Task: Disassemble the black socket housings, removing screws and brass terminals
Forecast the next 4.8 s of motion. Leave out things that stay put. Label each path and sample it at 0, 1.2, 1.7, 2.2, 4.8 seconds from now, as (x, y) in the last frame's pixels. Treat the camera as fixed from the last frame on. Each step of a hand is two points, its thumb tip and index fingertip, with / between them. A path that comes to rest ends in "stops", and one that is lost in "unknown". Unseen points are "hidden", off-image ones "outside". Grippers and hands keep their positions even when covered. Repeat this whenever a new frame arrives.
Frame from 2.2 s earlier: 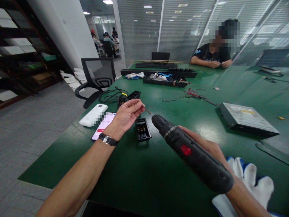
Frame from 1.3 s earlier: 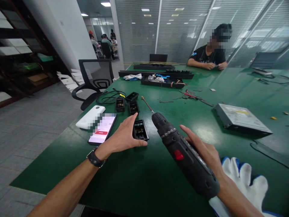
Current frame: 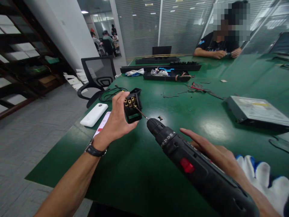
black cordless drill: (196, 168) (187, 170) (187, 165) (189, 165) (181, 162)
black socket housing with brass terminals: (132, 108) (137, 113) (142, 120) (143, 120) (146, 120)
left hand: (138, 120)/(131, 94) (136, 125)/(140, 101) (141, 130)/(145, 109) (142, 130)/(146, 110) (142, 130)/(148, 109)
right hand: (194, 156)/(182, 130) (190, 162)/(178, 132) (191, 162)/(188, 162) (189, 166)/(192, 166) (190, 166)/(186, 160)

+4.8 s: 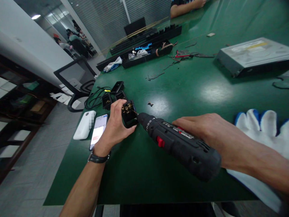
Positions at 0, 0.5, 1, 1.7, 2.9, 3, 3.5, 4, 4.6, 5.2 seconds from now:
black cordless drill: (177, 143) (173, 143) (186, 119) (187, 103) (187, 126) (189, 125) (187, 128) (190, 129) (192, 125) (193, 127)
small brass screw: (151, 105) (151, 105) (151, 105) (151, 105) (121, 90) (121, 90) (121, 91) (120, 91) (119, 86) (115, 91)
left hand: (134, 124)/(128, 102) (133, 123)/(129, 101) (139, 122)/(126, 101) (146, 105)/(148, 101) (118, 90)/(119, 88) (118, 90)/(120, 88) (118, 88)/(121, 89) (117, 86)/(121, 88) (112, 85)/(123, 87) (139, 122)/(122, 100)
right hand: (187, 145)/(182, 140) (184, 145)/(176, 137) (191, 129)/(179, 119) (189, 118)/(184, 110) (183, 131)/(177, 125) (184, 130)/(180, 129) (186, 133)/(177, 127) (186, 133)/(190, 134) (183, 130)/(176, 126) (184, 130)/(183, 134)

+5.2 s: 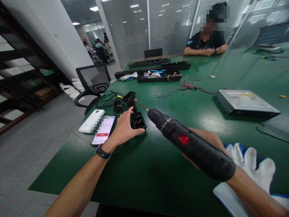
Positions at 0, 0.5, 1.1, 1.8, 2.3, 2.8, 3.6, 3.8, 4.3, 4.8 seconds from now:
black cordless drill: (191, 143) (194, 148) (189, 156) (185, 157) (181, 160) (182, 160) (183, 160) (182, 161) (180, 160) (177, 158)
black socket housing with brass terminals: (138, 122) (134, 116) (135, 113) (139, 113) (142, 114) (145, 117) (148, 119) stops
small brass screw: (136, 100) (135, 110) (132, 112) hidden hidden hidden hidden hidden hidden hidden
left hand: (144, 130)/(134, 108) (140, 127)/(131, 103) (140, 124)/(133, 101) (140, 125)/(135, 102) (138, 126)/(139, 104) (139, 127)/(142, 107) (140, 129)/(144, 109) stops
right hand: (183, 145)/(182, 147) (185, 149)/(184, 149) (182, 157)/(172, 147) (181, 155)/(170, 144) (180, 156)/(173, 148) unknown

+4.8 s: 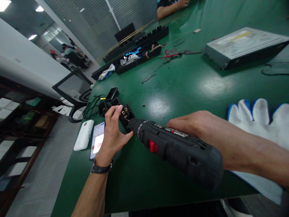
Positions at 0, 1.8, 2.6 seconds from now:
black cordless drill: (173, 148) (178, 114) (180, 103)
left hand: (130, 128)/(122, 106) (137, 127)/(127, 109) (143, 100)/(144, 101)
right hand: (179, 151)/(182, 146) (182, 125)/(176, 120) (180, 118)/(175, 110)

